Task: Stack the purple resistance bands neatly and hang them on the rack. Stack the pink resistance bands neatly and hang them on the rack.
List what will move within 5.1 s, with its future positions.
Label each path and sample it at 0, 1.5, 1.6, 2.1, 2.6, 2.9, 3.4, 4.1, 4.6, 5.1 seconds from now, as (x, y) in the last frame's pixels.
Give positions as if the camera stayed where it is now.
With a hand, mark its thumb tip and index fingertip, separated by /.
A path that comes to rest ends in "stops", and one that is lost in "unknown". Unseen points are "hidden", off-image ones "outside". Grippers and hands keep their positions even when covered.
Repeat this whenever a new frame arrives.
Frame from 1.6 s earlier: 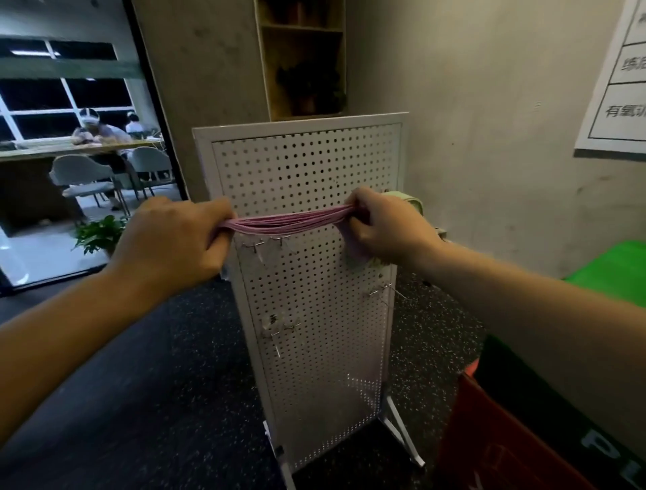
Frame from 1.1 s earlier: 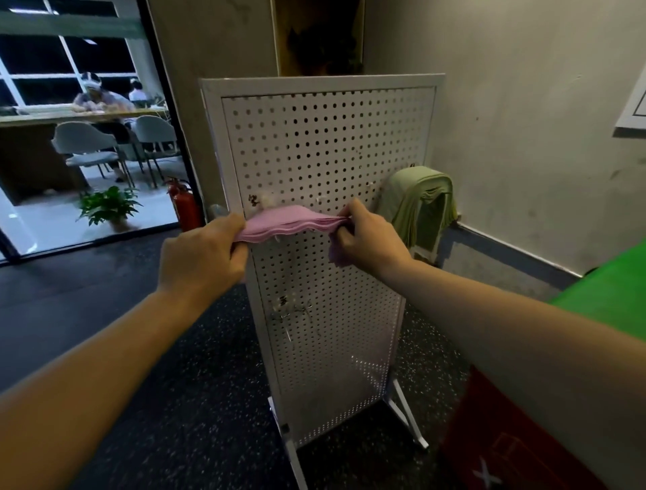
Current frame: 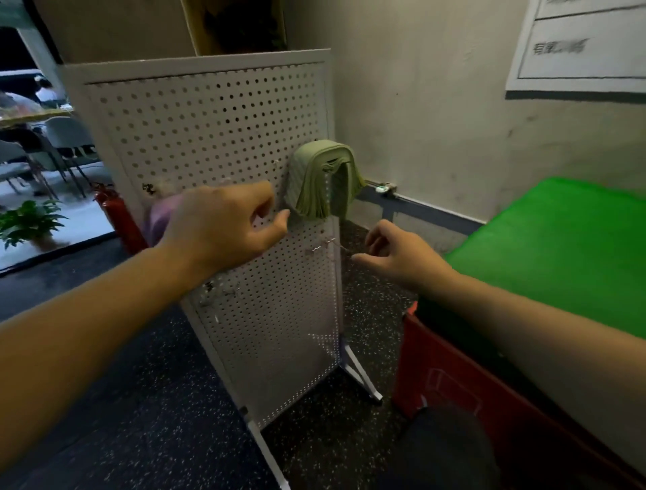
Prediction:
stack of pink resistance bands: hidden outside outside outside outside outside outside (591, 300) (594, 299) (600, 300)
left hand: (285, 211)/(257, 219) outside outside outside outside outside (630, 303)/(621, 290) (552, 302)/(555, 286) (543, 293)/(553, 288) (534, 299)/(542, 286)
right hand: (350, 258)/(367, 246) outside outside outside outside outside outside (635, 325)/(617, 288) (628, 317)/(631, 308) (635, 317)/(638, 311)

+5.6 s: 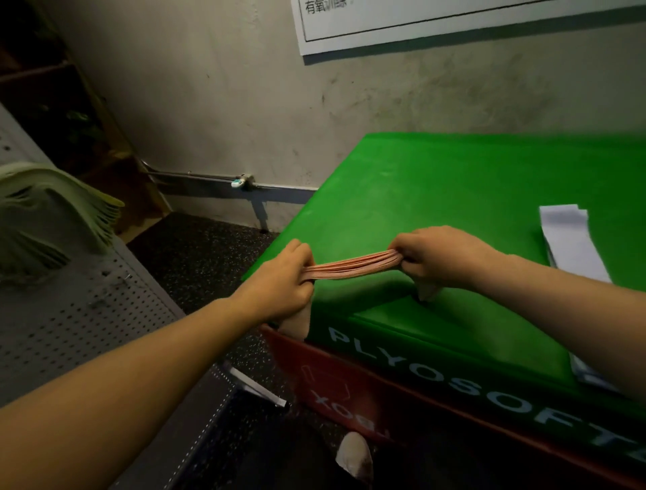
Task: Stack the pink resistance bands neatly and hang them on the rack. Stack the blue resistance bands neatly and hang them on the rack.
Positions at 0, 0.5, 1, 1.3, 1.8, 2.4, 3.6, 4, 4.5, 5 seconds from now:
stack of pink resistance bands: (351, 266) (191, 310) (117, 286) (118, 289) (126, 294) stops
stack of blue resistance bands: (582, 271) (582, 271) (582, 271) (582, 271) (582, 271) (582, 271) (582, 271) (584, 296) (567, 288) (533, 262)
left hand: (312, 278)/(311, 271) (148, 342)/(141, 325) (89, 326)/(72, 311) (98, 326)/(84, 313) (131, 321)/(98, 322) (217, 303)/(203, 299) (558, 258)/(608, 266) (540, 260)/(589, 261) (532, 257)/(569, 247) (487, 246)/(480, 231)
right hand: (399, 259)/(392, 252) (242, 289)/(235, 275) (156, 261)/(151, 250) (153, 270)/(150, 261) (151, 300)/(152, 279) (282, 273)/(280, 257) (582, 296)/(613, 319) (578, 299)/(604, 315) (560, 294)/(588, 284) (554, 284)/(551, 260)

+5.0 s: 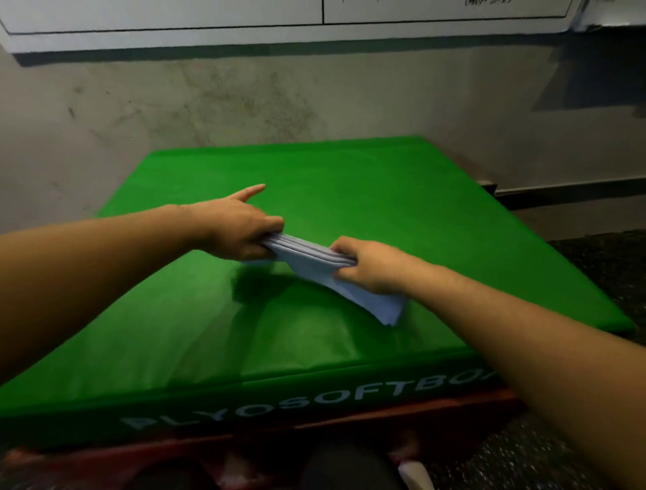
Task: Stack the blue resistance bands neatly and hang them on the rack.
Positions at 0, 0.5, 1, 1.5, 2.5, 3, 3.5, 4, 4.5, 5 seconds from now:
stack of blue resistance bands: (313, 261) (246, 296) (255, 304) (263, 299) (158, 323) outside hidden hidden hidden hidden
left hand: (276, 255)/(268, 241) (229, 312)/(214, 298) (209, 310)/(218, 295) (224, 318)/(225, 286) (96, 344)/(85, 328) unknown
right hand: (334, 274)/(330, 252) (294, 282)/(291, 262) (339, 279)/(310, 278) (314, 292)/(313, 268) (236, 303)/(228, 282) outside unknown

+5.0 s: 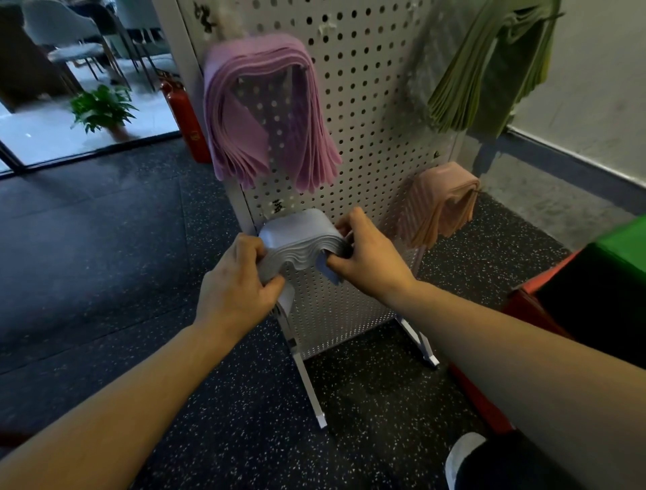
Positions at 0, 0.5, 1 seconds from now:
left hand: (278, 275)/(258, 255) (294, 277)/(263, 250) (299, 279)/(263, 253)
right hand: (325, 255)/(339, 232) (315, 260)/(334, 233) (339, 262)/(363, 221)

